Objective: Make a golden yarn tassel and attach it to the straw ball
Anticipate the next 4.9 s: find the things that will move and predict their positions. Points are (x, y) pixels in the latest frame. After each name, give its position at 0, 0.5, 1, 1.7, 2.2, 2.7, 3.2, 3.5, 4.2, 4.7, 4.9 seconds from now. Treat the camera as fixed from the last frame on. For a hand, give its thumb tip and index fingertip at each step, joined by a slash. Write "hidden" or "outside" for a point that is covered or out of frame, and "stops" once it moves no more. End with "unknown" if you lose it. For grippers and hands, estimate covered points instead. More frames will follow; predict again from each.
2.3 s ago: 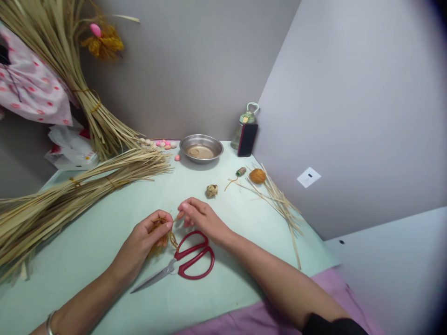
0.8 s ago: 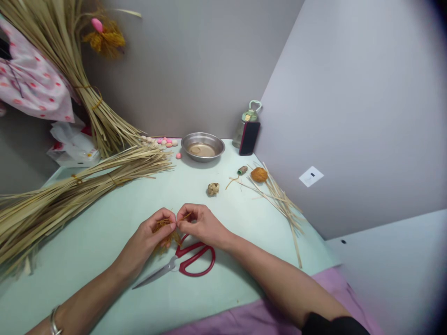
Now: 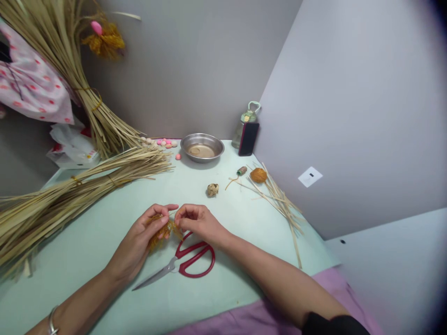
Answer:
left hand: (171, 215)/(167, 221) (176, 221)/(176, 220) (174, 217)/(174, 217) (174, 218)/(172, 219) (177, 220)/(174, 219) (175, 218)/(172, 225) (171, 214)/(169, 219) (168, 211)/(166, 214) (177, 220)/(174, 227) (175, 220)/(172, 225) (173, 217)/(171, 223)
right hand: (177, 225)/(178, 224) (178, 210)/(179, 215) (178, 226)/(176, 228) (176, 218)/(179, 212) (178, 215)/(179, 213) (177, 218)/(175, 220) (177, 222)/(172, 223) (171, 234)/(176, 236) (182, 223)/(179, 223) (187, 213)/(182, 209) (188, 203)/(187, 203)

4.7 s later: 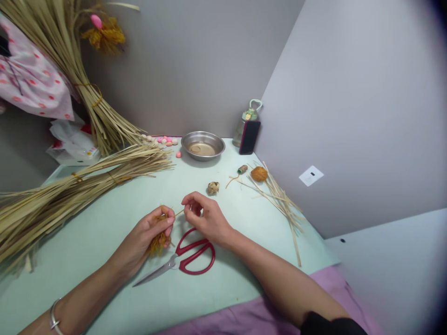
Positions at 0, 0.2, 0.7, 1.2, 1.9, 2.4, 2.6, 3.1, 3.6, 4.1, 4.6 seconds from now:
left hand: (176, 217)/(173, 222) (174, 214)/(172, 221) (177, 219)/(176, 220) (175, 216)/(174, 218) (177, 219)/(174, 225) (172, 212)/(168, 217) (170, 211)/(167, 215) (175, 215)/(172, 220) stops
right hand: (188, 211)/(183, 207) (189, 201)/(188, 201) (178, 209)/(189, 226) (177, 214)/(180, 218) (178, 226)/(179, 225) (180, 225)/(180, 224) (178, 223)/(181, 222) (183, 205)/(186, 206) (185, 209)/(184, 209) (174, 217)/(184, 230) (175, 216)/(178, 220)

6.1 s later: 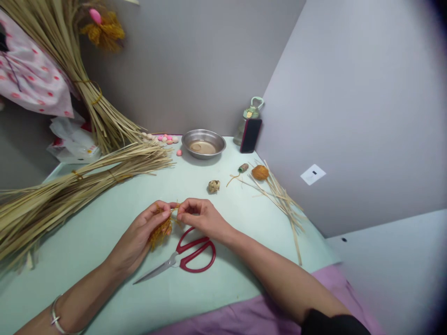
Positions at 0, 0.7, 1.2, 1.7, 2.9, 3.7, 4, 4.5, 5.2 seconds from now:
golden yarn tassel: (161, 230) (161, 230) (163, 228) (164, 229) (165, 233) (158, 231) (156, 232) (152, 226) (158, 232)
left hand: (172, 210)/(169, 217) (174, 209)/(171, 215) (174, 212)/(172, 217) (174, 210)/(172, 217) (176, 215)/(170, 220) (170, 207)/(168, 209) (170, 207)/(168, 208) (163, 204)/(160, 201) (171, 209)/(174, 211)
right hand: (179, 217)/(180, 219) (180, 212)/(182, 214) (177, 209)/(181, 218) (176, 211)/(179, 220) (181, 210)/(182, 211) (180, 215)/(179, 217) (180, 216)/(180, 219) (176, 228)/(175, 231) (179, 213)/(182, 213)

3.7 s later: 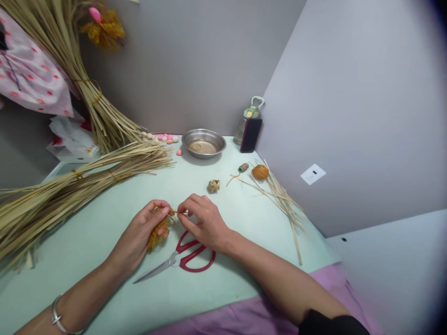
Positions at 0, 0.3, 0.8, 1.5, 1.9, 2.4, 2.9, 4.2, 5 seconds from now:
left hand: (170, 207)/(168, 208) (171, 207)/(168, 207) (163, 203)/(160, 201) (171, 209)/(174, 210) (175, 212)/(172, 220) (179, 217)/(177, 213) (177, 215)/(176, 217) (174, 211)/(169, 217) (177, 213)/(175, 212)
right hand: (180, 215)/(179, 216) (180, 215)/(180, 218) (176, 228)/(175, 230) (179, 213)/(182, 212) (186, 203)/(186, 201) (177, 209)/(186, 222) (175, 215)/(180, 218) (179, 219)/(181, 220) (178, 222)/(179, 224)

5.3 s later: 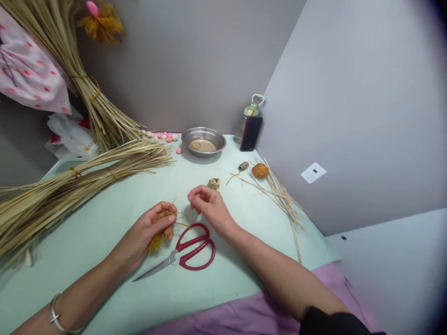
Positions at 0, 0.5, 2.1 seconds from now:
golden yarn tassel: (159, 233) (159, 231) (165, 219)
left hand: (179, 215)/(178, 212) (174, 210)/(174, 206) (170, 219)/(170, 200)
right hand: (190, 199)/(190, 199) (172, 218)/(176, 210) (173, 221)/(175, 231)

